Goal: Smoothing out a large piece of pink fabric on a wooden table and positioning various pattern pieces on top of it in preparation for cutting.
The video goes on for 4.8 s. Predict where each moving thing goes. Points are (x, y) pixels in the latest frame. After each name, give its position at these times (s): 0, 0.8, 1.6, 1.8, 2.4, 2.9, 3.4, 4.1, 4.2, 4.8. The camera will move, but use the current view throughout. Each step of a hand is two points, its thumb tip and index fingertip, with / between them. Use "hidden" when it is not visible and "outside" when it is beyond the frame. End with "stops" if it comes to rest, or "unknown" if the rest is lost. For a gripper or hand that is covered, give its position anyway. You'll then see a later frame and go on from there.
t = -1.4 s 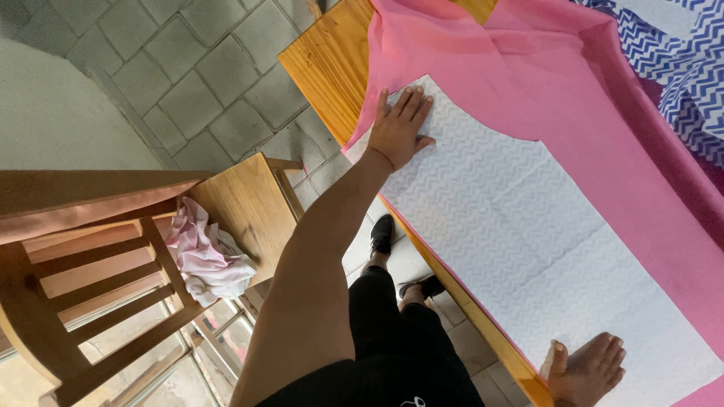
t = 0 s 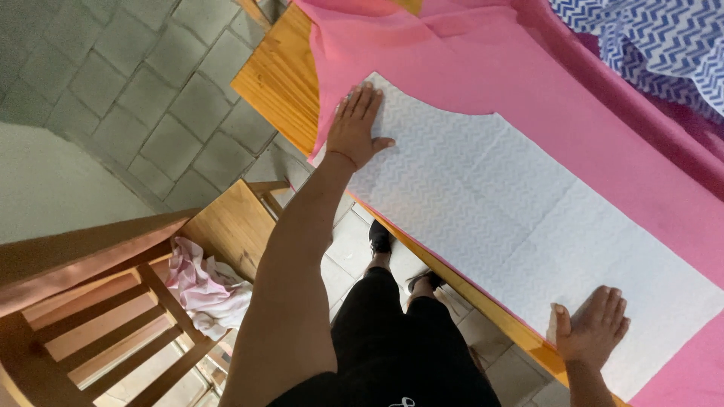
white pattern piece with faint zigzag print: (509, 224) (504, 224) (510, 212) (513, 211) (505, 210) (484, 218) (485, 217) (490, 218) (492, 218) (518, 210)
left hand: (394, 140)/(380, 91) (463, 231)/(475, 176) (428, 209)/(428, 169) (425, 209)/(426, 169) (419, 212)/(421, 170) (423, 214)/(420, 171) (418, 214)/(417, 170) (417, 214)/(417, 171) (415, 215)/(416, 172) (521, 289)/(539, 234)
right hand: (559, 305)/(607, 288) (556, 309)/(603, 290) (561, 313)/(610, 294) (560, 315)/(609, 293) (558, 318)/(605, 294) (547, 307)/(599, 290) (551, 315)/(594, 287) (558, 327)/(603, 298) (572, 334)/(617, 308) (590, 351)/(635, 321)

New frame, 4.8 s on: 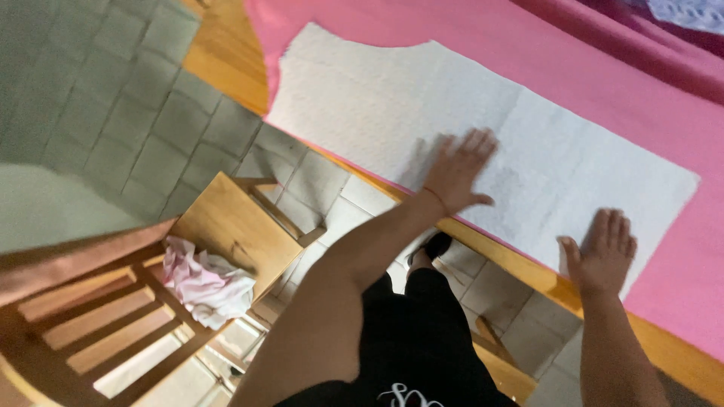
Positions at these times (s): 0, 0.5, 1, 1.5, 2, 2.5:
left hand: (494, 204)/(497, 141) (454, 173)/(451, 122) (354, 114)/(323, 75) (348, 111)/(318, 72) (347, 108)/(316, 70) (346, 112)/(309, 68)
right hand: (564, 238)/(607, 206) (554, 232)/(604, 204) (555, 227)/(604, 199) (553, 225)/(601, 199) (576, 198)/(604, 189) outside

